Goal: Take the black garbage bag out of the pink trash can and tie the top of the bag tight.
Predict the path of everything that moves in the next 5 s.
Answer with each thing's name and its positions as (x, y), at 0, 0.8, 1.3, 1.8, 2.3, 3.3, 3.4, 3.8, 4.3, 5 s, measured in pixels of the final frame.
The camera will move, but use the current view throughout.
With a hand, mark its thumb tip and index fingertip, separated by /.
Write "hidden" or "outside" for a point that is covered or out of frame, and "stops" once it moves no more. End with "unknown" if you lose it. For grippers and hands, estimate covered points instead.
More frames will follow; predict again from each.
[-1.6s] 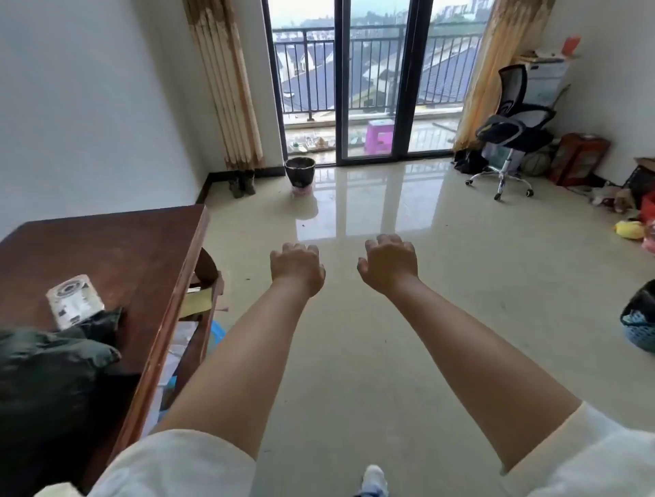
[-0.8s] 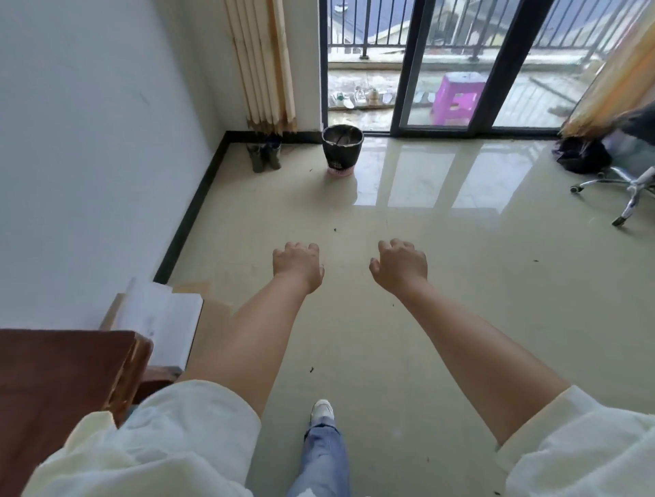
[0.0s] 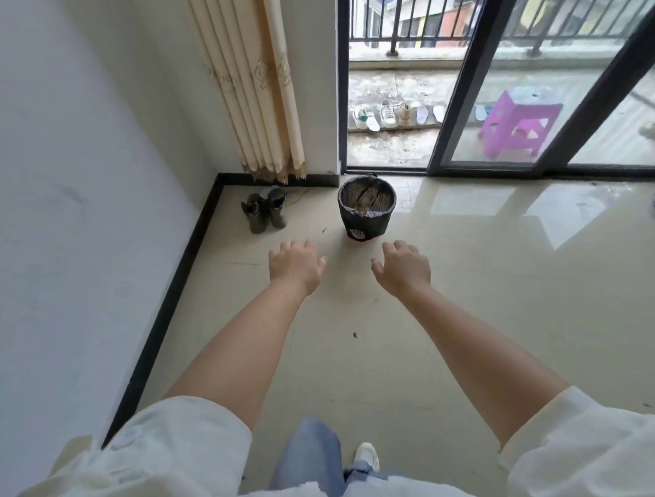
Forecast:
black garbage bag with food scraps: (366, 206) (366, 206) (366, 206) (365, 205) (365, 207) (364, 205) (364, 205) (358, 197) (356, 190) (341, 181)
left hand: (320, 256)/(306, 249) (340, 146)/(335, 147) (337, 177)/(335, 177) (344, 200)/(337, 202) (345, 206)/(344, 205) (345, 192)/(350, 195) (343, 195)/(344, 196) (331, 201)/(330, 200) (332, 194)/(336, 194) (313, 169)/(317, 170)
right hand: (375, 257)/(387, 250) (358, 155)/(366, 157) (354, 192)/(363, 195) (346, 214)/(356, 215) (360, 204)/(360, 207) (340, 205)/(345, 209) (342, 206)/(345, 209) (355, 202)/(357, 205) (344, 205)/(349, 206) (351, 185)/(355, 187)

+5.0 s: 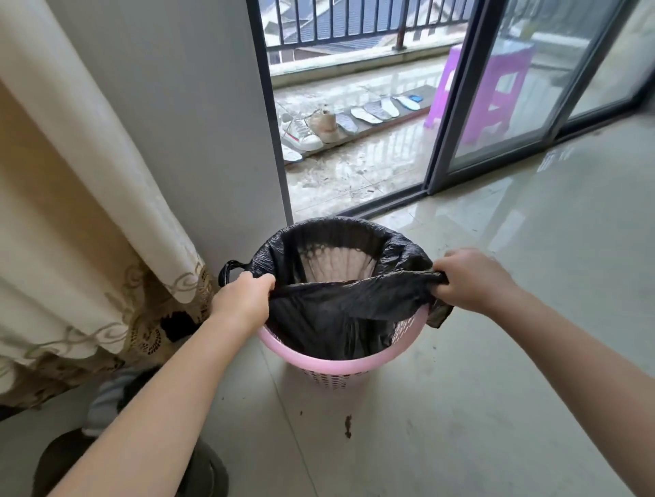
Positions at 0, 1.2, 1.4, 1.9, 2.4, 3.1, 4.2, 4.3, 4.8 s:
black garbage bag with food scraps: (341, 287) (317, 358) (317, 360) (315, 360) (337, 305) (606, 247) (547, 375) (545, 372) (533, 371)
left hand: (256, 296)/(266, 291) (225, 322)/(211, 325) (211, 370)/(209, 381) (217, 228)/(230, 242) (249, 38)/(243, 30) outside/(623, 48) (517, 256)/(531, 264) (525, 239)/(537, 252) (518, 256)/(529, 264)
right hand: (425, 289)/(430, 286) (417, 331)/(398, 308) (417, 296)/(399, 294) (374, 235)/(353, 227) (462, 23)/outside outside (624, 268)/(629, 277) (606, 279)/(624, 280) (620, 295)/(599, 298)

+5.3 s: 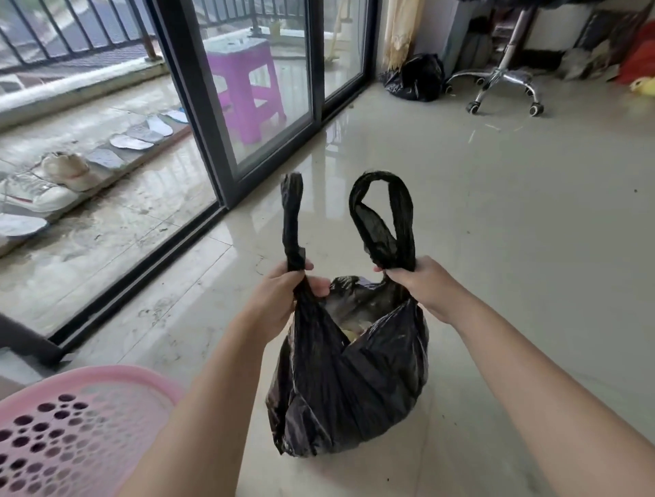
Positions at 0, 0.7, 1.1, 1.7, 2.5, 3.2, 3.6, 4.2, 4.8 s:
black garbage bag with food scraps: (348, 371) (375, 385) (382, 393) (385, 396) (390, 385) (385, 381) (400, 366) (395, 401) (407, 401)
left hand: (302, 275)/(313, 272) (374, 295)/(369, 303) (373, 267)/(379, 311) (376, 293)/(381, 308) (365, 281)/(374, 274) (347, 252)/(373, 278) (306, 254)/(321, 289) (314, 314)/(300, 349) (344, 335)/(350, 349)
right hand: (382, 272)/(371, 274) (386, 294)/(394, 316) (389, 326)/(402, 343) (418, 330)/(408, 339) (404, 289)/(400, 297) (426, 299)/(435, 304) (452, 236)/(451, 251) (464, 325)/(465, 336) (527, 347)/(505, 332)

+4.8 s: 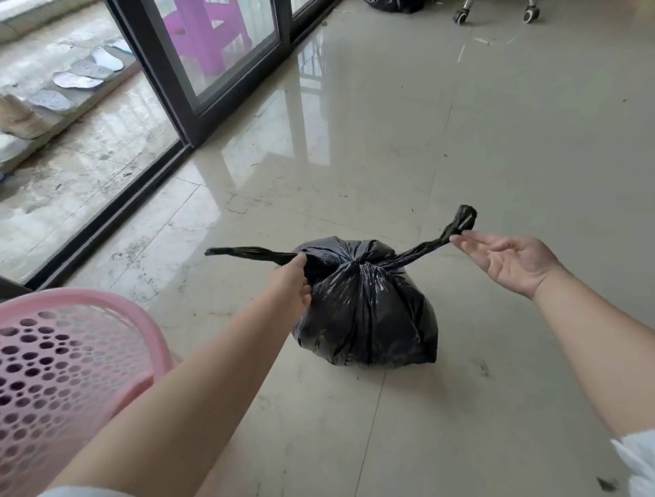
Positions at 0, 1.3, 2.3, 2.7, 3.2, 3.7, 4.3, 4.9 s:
black garbage bag with food scraps: (365, 307) (352, 309) (332, 318) (342, 310) (338, 301) (348, 305) (360, 333) (364, 322)
left hand: (304, 253)/(311, 265) (318, 200)/(326, 218) (328, 262)/(308, 280) (320, 248)/(326, 268) (325, 259)/(331, 256) (331, 290)/(326, 277) (313, 264)/(316, 251) (324, 255)/(336, 246)
right hand: (482, 250)/(460, 237) (378, 228)/(383, 229) (383, 240)/(375, 227) (371, 207)/(364, 211) (357, 262)/(366, 272) (369, 257)/(334, 241) (357, 272)/(348, 281) (371, 270)/(348, 271)

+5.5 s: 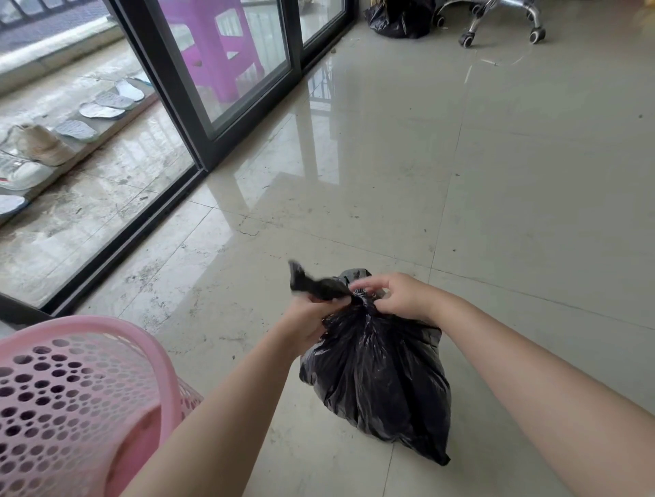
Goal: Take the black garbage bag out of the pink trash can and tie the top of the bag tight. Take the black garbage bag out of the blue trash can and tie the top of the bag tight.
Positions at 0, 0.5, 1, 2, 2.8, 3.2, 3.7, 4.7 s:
black garbage bag with food scraps: (379, 369) (376, 366) (368, 371) (391, 349) outside outside outside outside
left hand: (343, 303)/(352, 300) (307, 257)/(316, 271) (294, 282)/(298, 292) (435, 98)/(433, 126) unknown
right hand: (374, 306)/(346, 291) (372, 297)/(366, 302) (382, 335)/(375, 336) outside/(602, 88) unknown

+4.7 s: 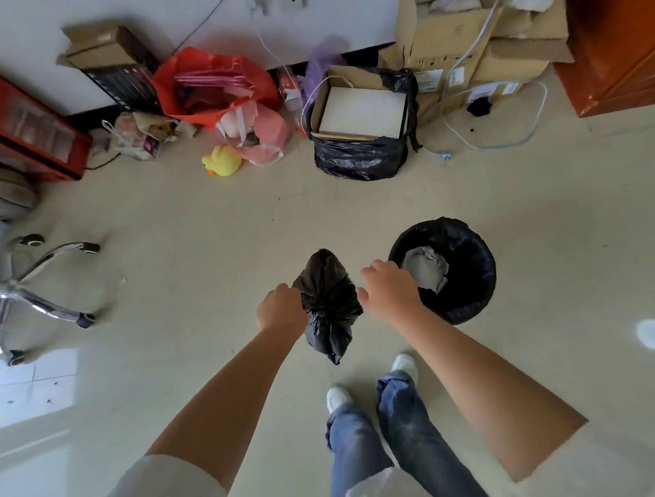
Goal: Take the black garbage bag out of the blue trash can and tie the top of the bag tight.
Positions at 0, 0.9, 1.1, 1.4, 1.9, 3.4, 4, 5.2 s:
black garbage bag with food scraps: (327, 304) (333, 289) stops
black garbage bag with paper waste: (447, 268) (447, 268) (447, 268) (447, 268) (437, 271) (425, 265) (430, 262) (433, 263)
left hand: (286, 306)/(291, 305) (392, 300)/(392, 292) (422, 320)/(417, 312) (459, 336)/(449, 326) (448, 315)/(439, 321) (431, 294)/(424, 292) (428, 288)/(435, 297) (403, 271)/(403, 278)
right hand: (359, 281)/(367, 276) (448, 275)/(449, 271) (489, 294)/(486, 291) (511, 316)/(506, 308) (460, 318)/(464, 310) (461, 265)/(474, 269) (488, 256)/(494, 247) (504, 222)/(498, 219)

